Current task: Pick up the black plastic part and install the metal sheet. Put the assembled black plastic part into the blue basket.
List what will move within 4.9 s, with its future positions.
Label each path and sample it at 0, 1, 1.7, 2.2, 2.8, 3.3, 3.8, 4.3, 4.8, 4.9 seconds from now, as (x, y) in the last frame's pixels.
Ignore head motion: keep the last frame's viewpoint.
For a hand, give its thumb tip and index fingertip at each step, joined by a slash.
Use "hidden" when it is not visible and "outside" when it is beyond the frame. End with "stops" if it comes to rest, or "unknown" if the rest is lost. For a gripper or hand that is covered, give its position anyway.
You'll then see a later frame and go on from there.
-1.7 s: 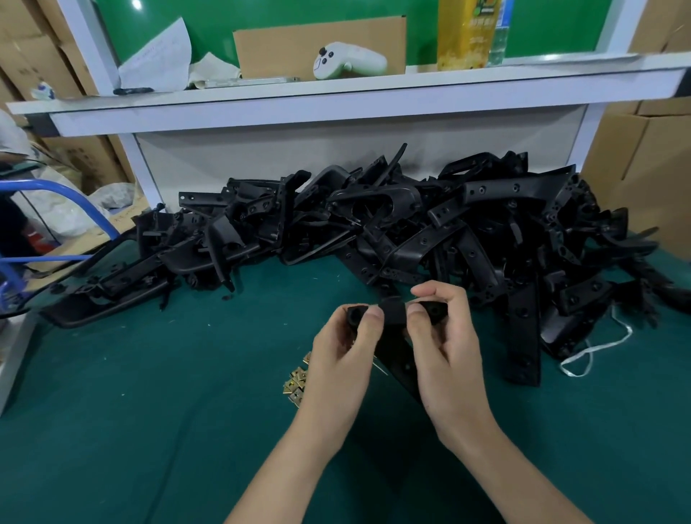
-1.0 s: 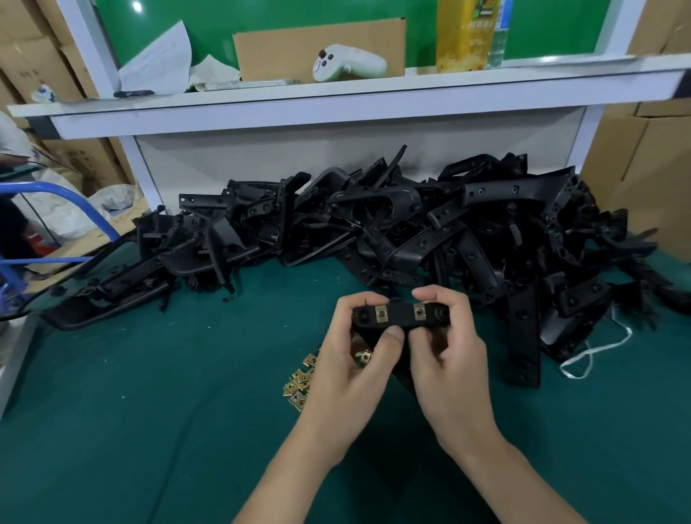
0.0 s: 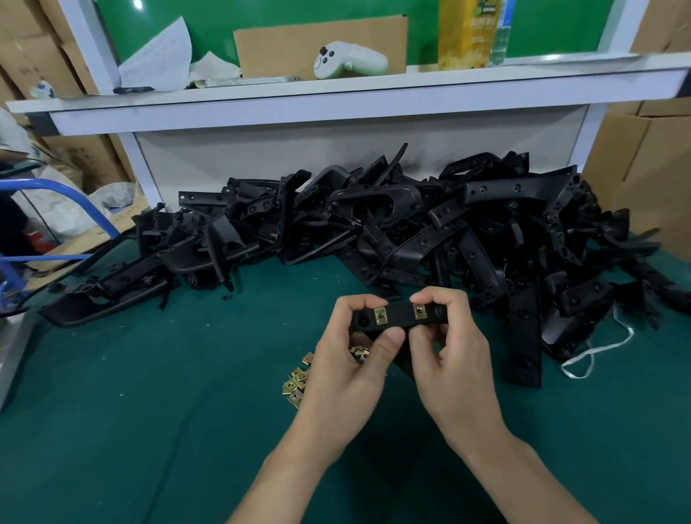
black plastic part with two brass clips: (401, 326) (404, 326) (400, 328) (405, 328) (547, 404) hidden hidden hidden hidden hidden
curved black plastic part: (525, 334) (525, 334) (525, 334) (525, 334) (525, 334) (525, 334) (525, 334) (525, 334) (509, 298) (513, 301)
left hand: (399, 328)/(391, 309) (404, 331)/(397, 307) (397, 330)/(393, 320) (404, 327)/(395, 310) (524, 388)/(527, 353) unknown
right hand: (413, 326)/(409, 304) (414, 323)/(410, 301) (420, 325)/(408, 297) (422, 323)/(415, 286) (578, 334)/(582, 299) unknown

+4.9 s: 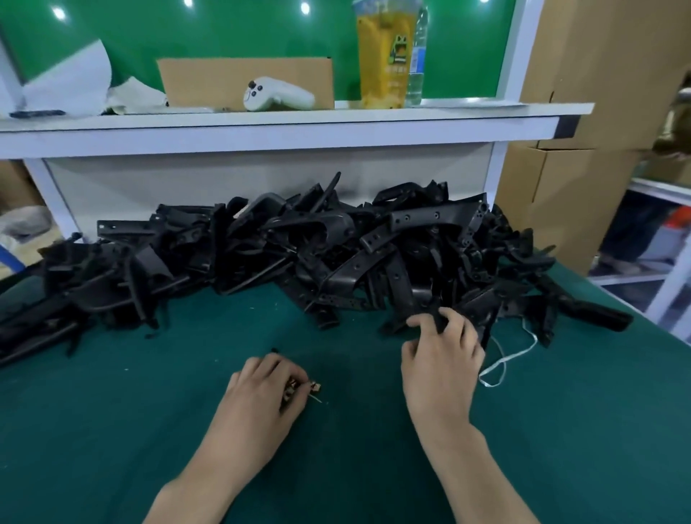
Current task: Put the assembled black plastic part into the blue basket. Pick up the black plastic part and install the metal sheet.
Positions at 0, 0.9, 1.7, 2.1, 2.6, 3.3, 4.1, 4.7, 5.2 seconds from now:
curved black plastic part: (435, 319) (369, 329) (299, 396) (303, 386) (372, 317) (363, 355) (339, 383) stops
small brass metal clip: hidden hidden hidden hidden hidden hidden (242, 334) (224, 328) (240, 334)
left hand: (309, 384)/(308, 381) (305, 383)/(312, 372) (279, 400)/(301, 368) (281, 388)/(303, 363) (174, 341)/(180, 328) (262, 356)/(274, 350) (233, 342)/(240, 321) (221, 336)/(237, 330) (241, 344)/(245, 321)
right hand: (415, 341)/(415, 319) (360, 341)/(358, 314) (311, 391)/(294, 358) (326, 381)/(302, 346) (365, 327)/(376, 296) (344, 330)/(336, 324) (323, 341)/(349, 304) (337, 326)/(339, 359) (344, 323)/(351, 348)

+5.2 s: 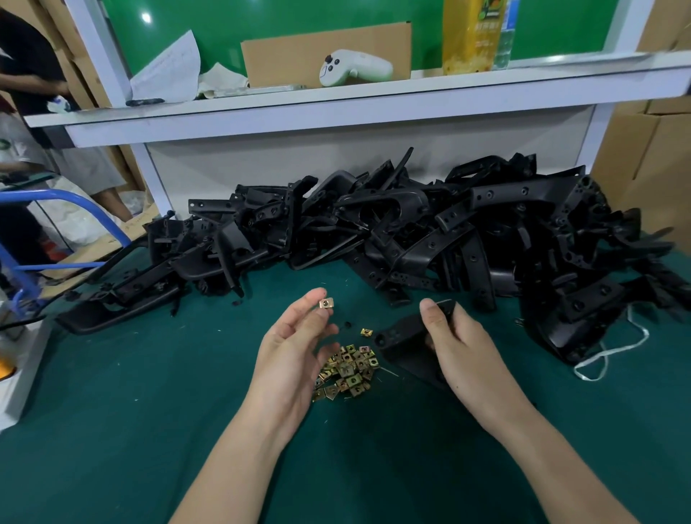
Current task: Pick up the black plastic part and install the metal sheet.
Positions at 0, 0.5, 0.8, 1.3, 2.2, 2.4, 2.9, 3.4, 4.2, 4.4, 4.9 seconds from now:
small brass metal clip: (326, 304) (310, 317) (313, 313) (319, 315) (329, 310) (325, 309) (315, 308) (318, 309) (314, 307) (317, 306) (366, 334)
left hand: (328, 313)/(330, 292) (312, 321)/(309, 308) (315, 318)/(315, 298) (319, 317)/(332, 297) (326, 312)/(334, 298) (324, 310)/(326, 299) (314, 306)/(316, 291) (314, 312)/(320, 295) (312, 313)/(316, 292) (315, 314)/(316, 290) (357, 330)/(357, 303)
right hand: (430, 299)/(431, 327) (422, 307)/(430, 344) (421, 308)/(429, 344) (421, 308)/(426, 341) (418, 309)/(424, 341) (419, 309)/(425, 343) (418, 310)/(424, 344) (418, 310)/(426, 344) (423, 308)/(423, 338) (424, 308)/(430, 337) (416, 316)/(423, 346)

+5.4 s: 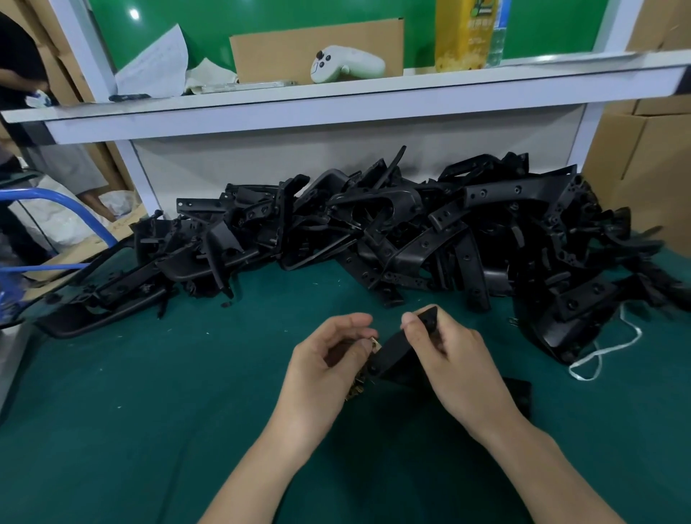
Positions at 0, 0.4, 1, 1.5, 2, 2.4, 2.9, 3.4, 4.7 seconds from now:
small brass metal clip: (375, 346) (374, 347) (376, 347) (378, 349) (381, 340) (382, 347) (385, 351) (386, 352) (389, 358)
left hand: (368, 344)/(374, 321) (367, 344)/(374, 324) (370, 342)/(375, 325) (370, 344)/(381, 335) (404, 363)/(384, 326) (396, 359)/(382, 341) (395, 363)/(385, 349) (397, 365)/(384, 351) (334, 328)/(342, 311)
right hand: (408, 316)/(412, 343) (409, 316)/(411, 343) (409, 313)/(418, 345) (407, 318)/(421, 329) (415, 310)/(422, 342) (413, 313)/(422, 344) (412, 313)/(422, 343) (412, 315)/(420, 345) (412, 317)/(426, 349)

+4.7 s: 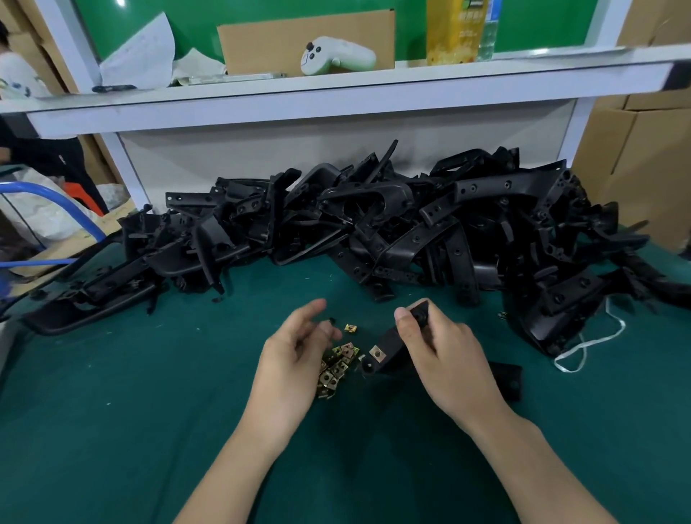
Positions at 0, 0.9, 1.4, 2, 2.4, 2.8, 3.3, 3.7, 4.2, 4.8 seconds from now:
small brass metal clip: hidden (328, 317) (314, 314) (308, 308) (309, 317) (309, 310) (315, 308) (313, 310) (312, 310) (320, 308)
left hand: (324, 324)/(331, 306) (320, 320)/(338, 303) (305, 312)/(324, 309) (307, 317)/(312, 301) (306, 321)/(309, 304) (312, 320)/(310, 303) (311, 313)/(319, 302) (312, 315)/(324, 303) (308, 310)/(324, 309) (318, 312)/(329, 304)
right hand: (401, 312)/(415, 344) (418, 308)/(402, 337) stops

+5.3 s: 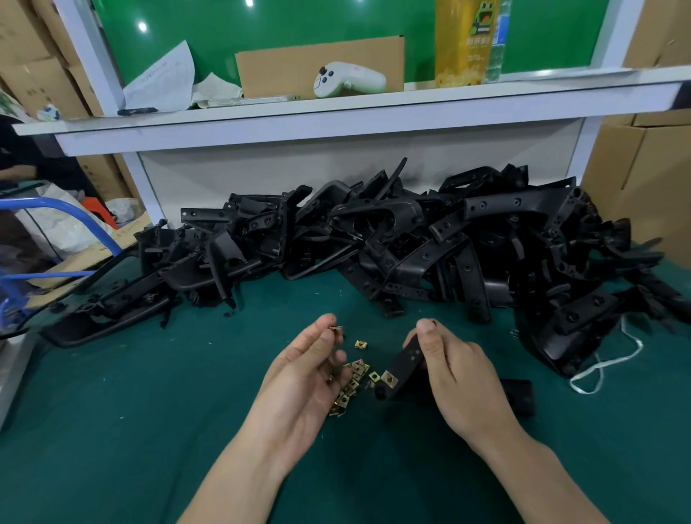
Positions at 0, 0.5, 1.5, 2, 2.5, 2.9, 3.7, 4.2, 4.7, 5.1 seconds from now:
curved black plastic part: (419, 378) (419, 378) (418, 379) (414, 391) (413, 394) (413, 393) (413, 393) (411, 391) (412, 393) (413, 385)
small brass metal clip: (390, 379) (390, 379) (390, 380) (382, 402) (380, 405) (380, 403) (379, 401) (378, 400) (383, 404) (379, 391)
small brass metal clip: (336, 328) (334, 328) (351, 331) (379, 356) (388, 363) (396, 369) (387, 361) (389, 359) (392, 362) (393, 353)
left hand: (336, 335)/(342, 318) (336, 334)/(341, 319) (345, 331)/(357, 322) (368, 349)/(379, 340) (378, 353)/(387, 347) (385, 358)/(394, 352) (375, 349)/(387, 342) (379, 347)/(386, 343) (387, 353)/(394, 353) (414, 376)/(395, 344)
right hand: (430, 325)/(415, 353) (430, 323)/(414, 353) (429, 325)/(414, 356) (419, 326)/(441, 383) (418, 329)/(439, 385) (416, 327)/(436, 387) (414, 327)/(432, 388) (420, 328)/(431, 386) stops

